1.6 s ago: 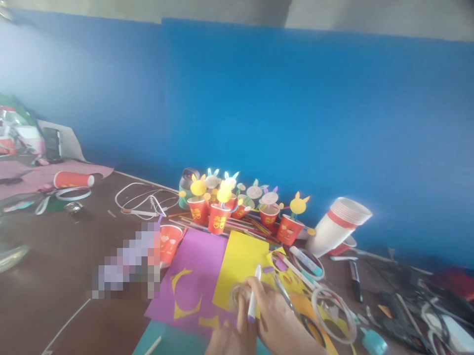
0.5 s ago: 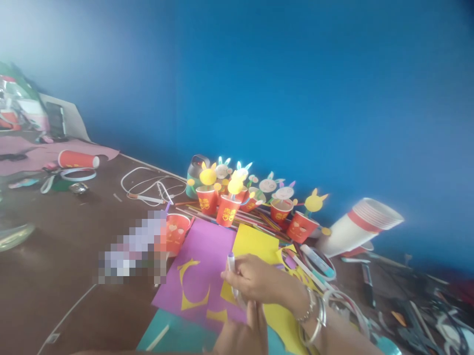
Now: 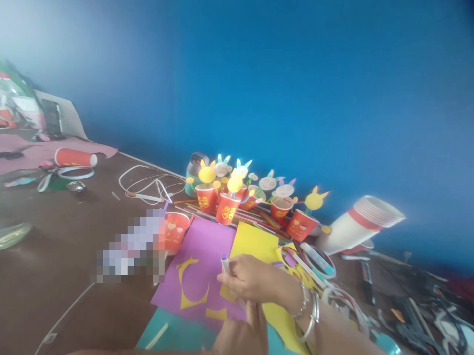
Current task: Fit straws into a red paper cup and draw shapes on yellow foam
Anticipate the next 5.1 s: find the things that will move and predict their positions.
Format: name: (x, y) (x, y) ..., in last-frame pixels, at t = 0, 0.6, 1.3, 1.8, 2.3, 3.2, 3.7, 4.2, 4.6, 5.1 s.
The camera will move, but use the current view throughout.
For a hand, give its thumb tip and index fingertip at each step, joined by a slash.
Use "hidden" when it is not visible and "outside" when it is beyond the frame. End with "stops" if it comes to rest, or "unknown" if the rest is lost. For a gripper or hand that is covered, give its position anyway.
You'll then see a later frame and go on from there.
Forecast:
white marker with purple end: (227, 270) (230, 270) (236, 259) (245, 256) (257, 259) (283, 286) (311, 285) (252, 268) (295, 283) (284, 296)
clear tape roll: (244, 303) (243, 299) (246, 292) (246, 292) (246, 292) (245, 291) (246, 289) (245, 289) (280, 291) (275, 306)
left hand: (248, 323)/(261, 295) (247, 321)/(260, 296) (245, 318)/(257, 296) (243, 320)/(258, 295) (239, 320)/(255, 293) (237, 327)/(255, 300) (244, 322)/(258, 297) unknown
right hand: (220, 277)/(241, 286) (223, 271)/(239, 280) (226, 256)/(242, 266) (234, 251)/(243, 266) (251, 250)/(257, 270) (276, 276)/(272, 292) (298, 274)/(285, 276) (249, 291)/(245, 262) (281, 293)/(283, 272) (282, 324)/(270, 288)

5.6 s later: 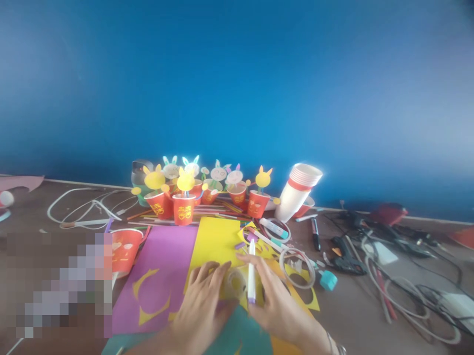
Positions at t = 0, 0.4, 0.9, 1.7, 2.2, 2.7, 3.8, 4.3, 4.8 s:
white marker with purple end: (252, 272) (272, 265) (258, 287) (257, 299) (259, 306) (254, 311) (231, 292) (233, 265) (249, 268)
left hand: (224, 295)/(232, 267) (226, 295)/(233, 266) (228, 295)/(234, 266) (230, 297)/(240, 279) (233, 295)/(240, 282) (232, 296)/(240, 281) (222, 300)/(233, 292) (236, 300)/(236, 286) (233, 301)/(240, 280)
right hand: (256, 299)/(240, 262) (264, 264)/(256, 278) (250, 287)/(248, 292) (253, 293)/(244, 296) (254, 296)/(251, 303) (250, 299)/(246, 309) (232, 293)/(229, 288) (234, 271)/(239, 270) (243, 268)/(247, 278)

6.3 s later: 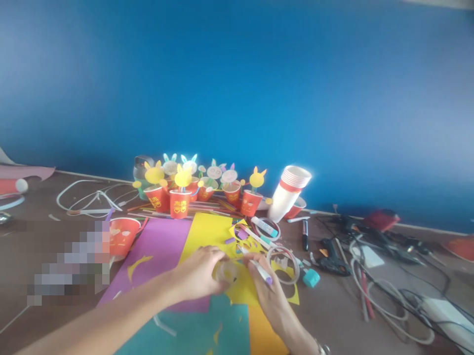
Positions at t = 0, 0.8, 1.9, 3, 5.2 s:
white marker with purple end: (258, 268) (253, 271) (254, 271) (261, 302) (248, 275)
clear tape roll: (228, 273) (233, 289) (235, 294) stops
left hand: (226, 286)/(231, 267) (224, 303)/(238, 282) (223, 304)/(241, 282) (223, 301)/(237, 281) (226, 301)/(237, 287)
right hand: (251, 261)/(245, 263) (246, 271)/(240, 261) (249, 269)/(240, 260) (257, 300)/(255, 302) (245, 279)/(244, 284)

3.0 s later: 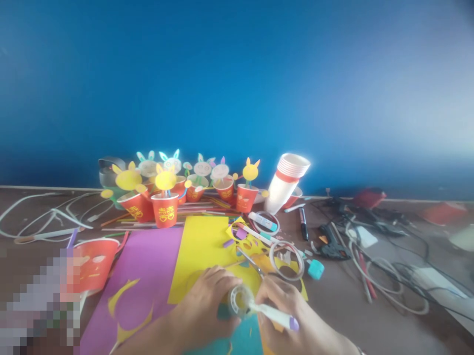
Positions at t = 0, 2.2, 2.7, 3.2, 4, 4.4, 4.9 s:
white marker with purple end: (273, 315) (254, 282) (235, 309) (267, 260) (251, 237) (256, 238) (247, 252)
clear tape roll: (241, 300) (239, 301) (240, 301) (240, 300) (241, 247) (244, 245) (241, 241)
yellow foam sheet: (209, 253) (209, 253) (209, 253) (209, 253) (219, 271) (216, 266) (208, 265)
right hand: (268, 312)/(266, 317) (251, 287)/(251, 294) (240, 308)/(236, 302) (257, 256)/(254, 266) (250, 260)/(237, 235) (255, 256)/(238, 234) (244, 272)/(228, 249)

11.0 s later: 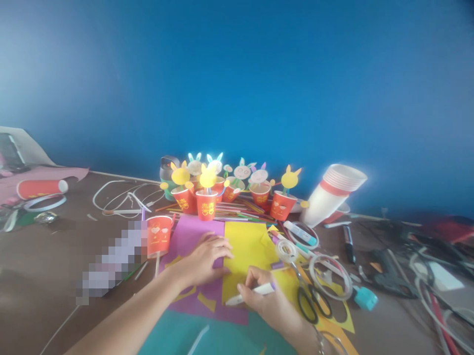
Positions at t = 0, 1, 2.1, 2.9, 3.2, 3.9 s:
right hand: (237, 287)/(251, 295) (239, 282)/(250, 290) (241, 274)/(253, 286) (244, 277)/(256, 286) (246, 278)/(257, 286) (247, 284)/(257, 290)

